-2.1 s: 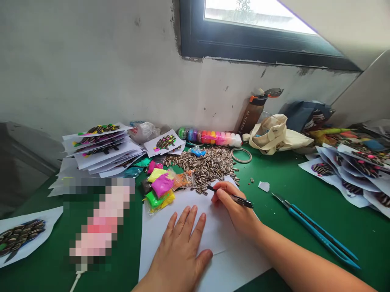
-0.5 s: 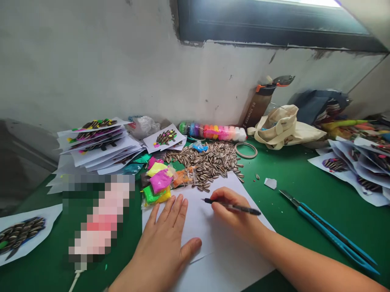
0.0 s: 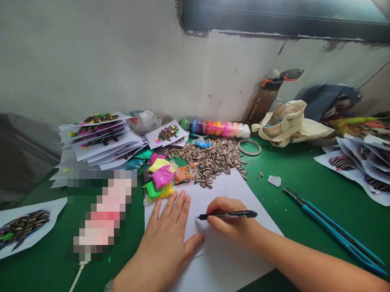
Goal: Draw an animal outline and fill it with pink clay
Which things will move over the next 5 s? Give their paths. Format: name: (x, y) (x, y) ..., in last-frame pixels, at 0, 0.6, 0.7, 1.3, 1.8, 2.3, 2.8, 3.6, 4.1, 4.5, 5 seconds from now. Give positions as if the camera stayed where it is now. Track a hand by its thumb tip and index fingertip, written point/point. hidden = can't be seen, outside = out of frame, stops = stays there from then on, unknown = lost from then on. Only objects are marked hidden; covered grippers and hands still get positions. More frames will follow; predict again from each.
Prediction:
black pen: (227, 215) (226, 218) (226, 218) (226, 217) (227, 213) (231, 211) (237, 210) (248, 199) (252, 194) (251, 193) (233, 222)
right hand: (211, 218)/(208, 219) (210, 220)/(204, 221) (210, 220)/(205, 221) (209, 217)/(205, 218) (210, 212)/(208, 212) (215, 207)/(213, 209) (222, 203)/(220, 207) (233, 199)/(234, 203) (239, 199)/(242, 202) (241, 200)/(244, 203) (218, 227)/(214, 231)

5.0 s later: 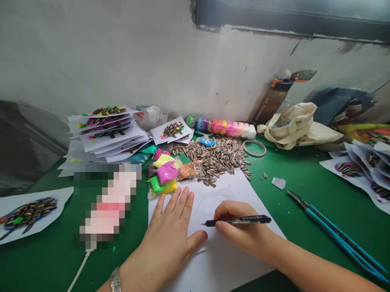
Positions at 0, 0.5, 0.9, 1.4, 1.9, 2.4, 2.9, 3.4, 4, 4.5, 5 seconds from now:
black pen: (236, 221) (237, 219) (246, 200) (251, 189) (251, 184) (240, 205) (232, 227) (231, 227) (228, 233) (227, 233) (231, 232)
right hand: (220, 224)/(217, 227) (223, 220)/(222, 226) (236, 208)/(237, 212) (242, 197)/(243, 200) (241, 192)/(244, 195) (224, 207)/(220, 203) (214, 224)/(209, 223) (212, 224)/(209, 225) (208, 235)/(204, 232) (208, 235)/(202, 231) (215, 231)/(210, 235)

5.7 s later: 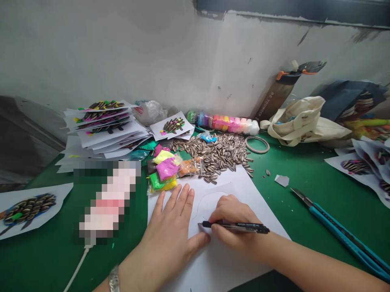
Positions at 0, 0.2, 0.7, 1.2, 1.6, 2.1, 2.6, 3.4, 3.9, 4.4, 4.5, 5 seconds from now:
black pen: (234, 226) (236, 222) (239, 217) (229, 229) (229, 232) (228, 231) (228, 228) (233, 222) (257, 190) (259, 217) (256, 218) (252, 220)
right hand: (216, 224)/(212, 228) (217, 220)/(215, 225) (222, 215)/(221, 221) (210, 231)/(204, 226) (209, 234)/(203, 233) (208, 236)/(202, 232) (208, 233)/(202, 229) (215, 223)/(208, 225) (237, 185)/(229, 188) (240, 217)/(240, 224) (238, 216)/(239, 224) (234, 218)/(234, 224)

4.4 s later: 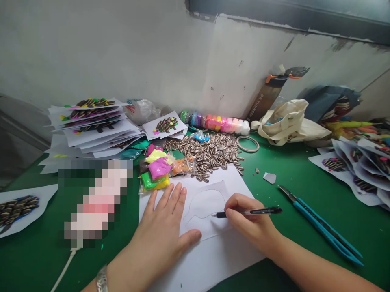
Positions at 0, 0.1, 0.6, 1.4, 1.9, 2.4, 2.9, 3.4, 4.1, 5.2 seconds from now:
black pen: (247, 213) (245, 214) (240, 216) (241, 215) (241, 214) (241, 216) (244, 213) (242, 216) (254, 209) (253, 208)
right hand: (229, 213)/(230, 220) (228, 213)/(229, 220) (224, 214)/(224, 221) (226, 213)/(225, 220) (226, 214)/(225, 221) (228, 218)/(227, 225) (229, 214)/(229, 220) (228, 218)/(228, 224) (238, 208)/(238, 215) (238, 207)/(238, 215)

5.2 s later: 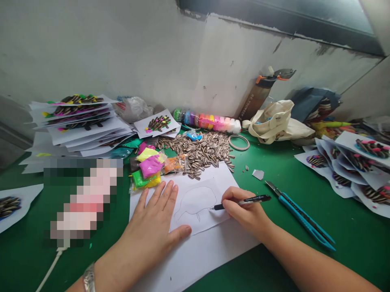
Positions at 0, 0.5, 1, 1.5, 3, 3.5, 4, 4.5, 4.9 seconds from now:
black pen: (241, 203) (241, 205) (240, 204) (240, 206) (225, 175) stops
right hand: (226, 203)/(227, 210) (227, 205)/(227, 212) (227, 205)/(227, 212) (227, 206)/(227, 212) (239, 170)/(235, 164) (241, 169)/(234, 169) (242, 170)/(234, 171) (240, 173)/(231, 173) (236, 172)/(229, 173)

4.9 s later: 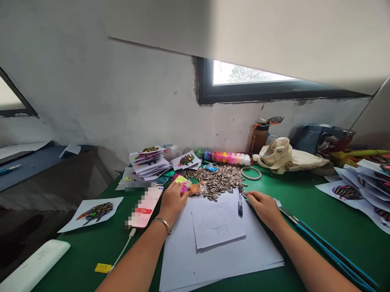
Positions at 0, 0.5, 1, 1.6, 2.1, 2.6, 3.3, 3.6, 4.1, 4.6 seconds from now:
bag of pink clay: (184, 188) (172, 181) (193, 194) (198, 191) (199, 192) (198, 194) (199, 196) stops
left hand: (188, 191)/(187, 185) (173, 179)/(175, 182) (192, 187)/(198, 191) (201, 193)/(202, 197) (202, 193)/(203, 200) (201, 193)/(204, 200) (201, 194)/(204, 199) (200, 193)/(201, 202) (201, 193)/(203, 199) (201, 195)/(201, 204)
right hand: (249, 195)/(245, 197) (254, 192)/(251, 191) (189, 196)/(189, 191) (195, 197)/(196, 198) (200, 196)/(200, 202) (199, 195)/(197, 196) (199, 196)/(197, 199) (198, 197)/(195, 195) (200, 195)/(202, 201) (200, 195)/(205, 202)

